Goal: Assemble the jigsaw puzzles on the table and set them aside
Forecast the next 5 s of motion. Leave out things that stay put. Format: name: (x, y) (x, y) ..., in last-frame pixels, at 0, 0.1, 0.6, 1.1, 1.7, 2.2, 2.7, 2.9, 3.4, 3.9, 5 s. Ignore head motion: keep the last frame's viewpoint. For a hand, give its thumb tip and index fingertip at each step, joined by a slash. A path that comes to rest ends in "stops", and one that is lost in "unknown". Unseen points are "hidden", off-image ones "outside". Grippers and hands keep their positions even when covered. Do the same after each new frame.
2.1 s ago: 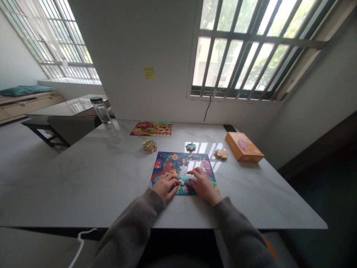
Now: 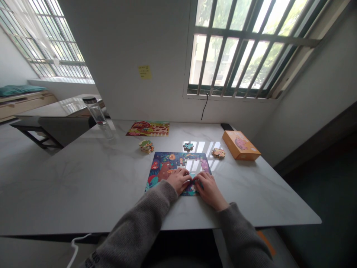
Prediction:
teal jigsaw piece with dark markings: (188, 146) (188, 146) (188, 146) (188, 146) (187, 146) (180, 154) (172, 167) (172, 167) (174, 168) (173, 167) (197, 178)
left hand: (190, 182)/(192, 181) (189, 183)/(192, 182) (187, 182)/(191, 180) (164, 170)/(167, 169) (168, 173)/(171, 174) (170, 168)/(171, 165) (171, 168)/(170, 164) (172, 168)/(170, 164) (173, 170)/(171, 167) (171, 166)/(170, 163) (171, 168)/(172, 168)
right hand: (197, 182)/(194, 182) (197, 182)/(194, 182) (196, 182)/(194, 183) (194, 163)/(192, 162) (189, 149)/(190, 148) (184, 159)/(182, 151) (178, 176)/(174, 164) (178, 175)/(175, 168) (180, 169)/(180, 167) (180, 175)/(177, 168) (202, 183)/(200, 176)

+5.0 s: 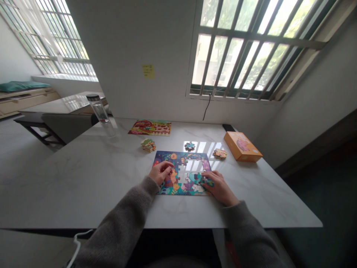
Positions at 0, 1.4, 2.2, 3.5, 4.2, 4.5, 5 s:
teal jigsaw piece with dark markings: (198, 178) (181, 169) (182, 168) (183, 168) (184, 165) (191, 169) (185, 175)
left hand: (172, 168)/(174, 167) (174, 175)/(179, 171) (178, 179)/(183, 171) (176, 173)/(180, 169) (175, 171)/(179, 168) (171, 167)/(175, 166) (178, 177)/(182, 176)
right hand: (203, 184)/(201, 176) (186, 171)/(183, 169) (188, 172)/(182, 169) (186, 172)/(181, 164) (188, 166)/(188, 164) (195, 169)/(194, 166) (191, 172)/(189, 171)

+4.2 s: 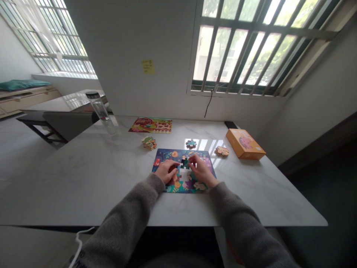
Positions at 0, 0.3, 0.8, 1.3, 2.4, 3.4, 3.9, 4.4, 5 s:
teal jigsaw piece with dark markings: (185, 163) (192, 167) (187, 173) (188, 176) (190, 179) (192, 166) stops
left hand: (176, 169)/(180, 166) (172, 165)/(176, 164) (180, 175)/(183, 174) (183, 180)/(185, 177) (186, 184)/(183, 182) (181, 177)/(185, 175) (192, 174)/(191, 164) (191, 174)/(191, 162) (189, 172)/(192, 167)
right hand: (190, 164)/(189, 162) (196, 167)/(195, 164) (192, 170)/(190, 169) (194, 182)/(188, 180) (192, 185)/(187, 177) (196, 170)/(191, 168) (197, 170)/(192, 169) (199, 169)/(192, 169) (205, 169)/(197, 171)

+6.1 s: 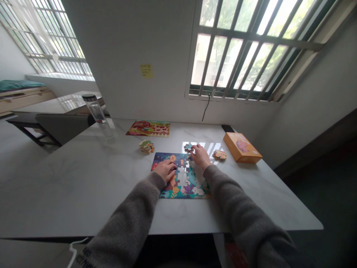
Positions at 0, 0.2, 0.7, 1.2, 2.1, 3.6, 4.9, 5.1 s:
teal patterned jigsaw piece: (189, 147) (189, 148) (188, 147) (180, 160) (183, 172) (183, 181) stops
left hand: (175, 171)/(176, 169) (175, 172)/(177, 169) (174, 165)/(177, 162) (178, 162)/(176, 161) (179, 178)/(184, 166) (182, 186)/(182, 182) (175, 174)/(176, 173) (176, 174)/(176, 173)
right hand: (191, 152)/(191, 149) (188, 150)/(190, 149) (189, 150)/(190, 146) (183, 168)/(180, 158) (189, 178)/(187, 165) (188, 183)/(187, 181) (192, 151)/(192, 148) (189, 149)/(190, 147)

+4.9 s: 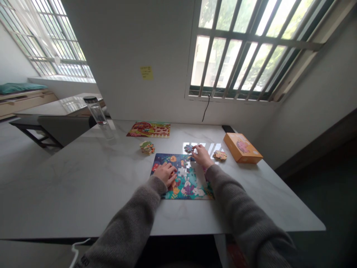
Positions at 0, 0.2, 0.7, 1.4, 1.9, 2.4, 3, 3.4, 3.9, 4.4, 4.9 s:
dark blue jigsaw piece: (189, 149) (188, 149) (187, 147) (177, 167) (177, 168) (181, 164) (181, 166) (180, 171) stops
left hand: (176, 175)/(176, 173) (176, 175)/(176, 174) (174, 169)/(176, 167) (176, 163)/(175, 165) (175, 162)/(174, 163) (177, 171)/(178, 161) (175, 173)/(177, 162) (177, 177)/(179, 164) (173, 175)/(177, 171) (176, 176)/(180, 174) (177, 178)/(183, 175)
right hand: (192, 152)/(192, 149) (189, 150)/(191, 148) (188, 150)/(188, 144) (184, 167)/(181, 160) (181, 171)/(177, 164) (187, 168)/(185, 160) (189, 171)/(185, 160) (185, 175)/(181, 169) (186, 176)/(181, 173) stops

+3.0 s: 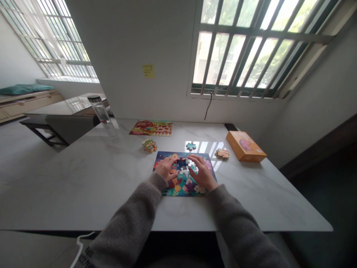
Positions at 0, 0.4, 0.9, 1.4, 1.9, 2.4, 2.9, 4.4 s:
turquoise jigsaw piece: (191, 146) (191, 146) (191, 146) (191, 146) (191, 146) (191, 146) (191, 146) (178, 160)
left hand: (177, 171)/(179, 160) (179, 175)/(180, 162) (175, 173)/(179, 168) (178, 173)/(182, 171) (179, 176)/(184, 173) (182, 179)/(187, 171) (182, 177)/(185, 173) (173, 160)/(174, 154)
right hand: (191, 168)/(186, 158) (187, 173)/(182, 166) (187, 173)/(183, 170) (189, 173)/(185, 169) (189, 173)/(185, 171) (191, 170)/(187, 171) (191, 164)/(187, 164) (185, 165)/(181, 154)

